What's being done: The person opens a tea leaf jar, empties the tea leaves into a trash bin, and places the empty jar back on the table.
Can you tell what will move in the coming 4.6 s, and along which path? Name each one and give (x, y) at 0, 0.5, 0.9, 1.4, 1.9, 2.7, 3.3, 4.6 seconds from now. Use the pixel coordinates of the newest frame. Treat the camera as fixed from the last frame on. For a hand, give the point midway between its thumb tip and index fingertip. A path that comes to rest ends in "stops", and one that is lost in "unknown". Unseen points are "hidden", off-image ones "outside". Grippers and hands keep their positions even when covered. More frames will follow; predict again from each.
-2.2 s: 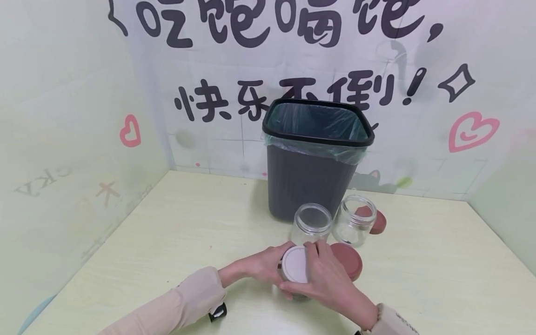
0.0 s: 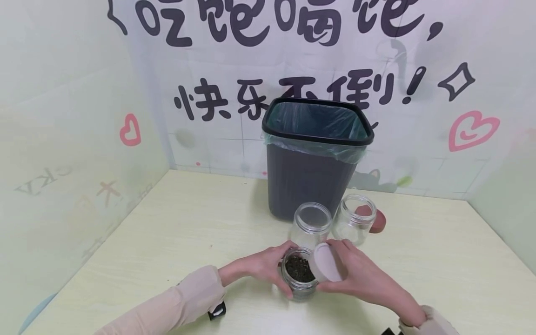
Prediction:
clear tea leaf jar: (299, 275) (300, 274) (297, 271) (288, 264) (273, 245) (230, 153) (251, 95) (292, 98)
off-white jar lid: (327, 263) (378, 263) (380, 262) (375, 256) stops
left hand: (289, 274) (291, 275) (288, 272) (280, 265) (264, 247) (222, 153) (241, 100) (283, 94)
right hand: (313, 264) (366, 265) (370, 261) (364, 259) (371, 242) (370, 142) (350, 125) (350, 130)

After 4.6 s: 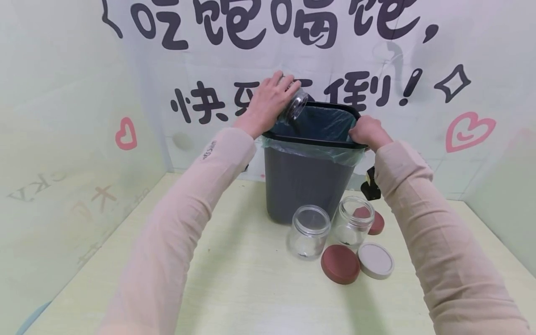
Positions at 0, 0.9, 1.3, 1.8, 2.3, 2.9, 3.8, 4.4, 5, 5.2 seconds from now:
clear tea leaf jar: (289, 100) (293, 95) (295, 93) (300, 94) (304, 95) (302, 100) (276, 84) (234, 95) (236, 178) (245, 198)
left hand: (280, 96) (290, 92) (294, 92) (300, 98) (300, 101) (299, 104) (263, 82) (228, 96) (229, 175) (240, 197)

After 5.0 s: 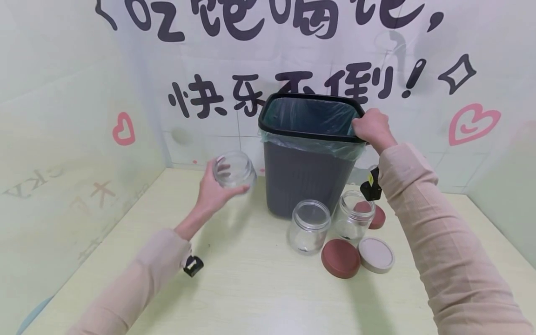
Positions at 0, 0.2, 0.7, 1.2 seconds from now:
clear tea leaf jar: (234, 173) (244, 194) (264, 221) (273, 228)
left hand: (228, 171) (239, 193) (257, 219) (264, 228)

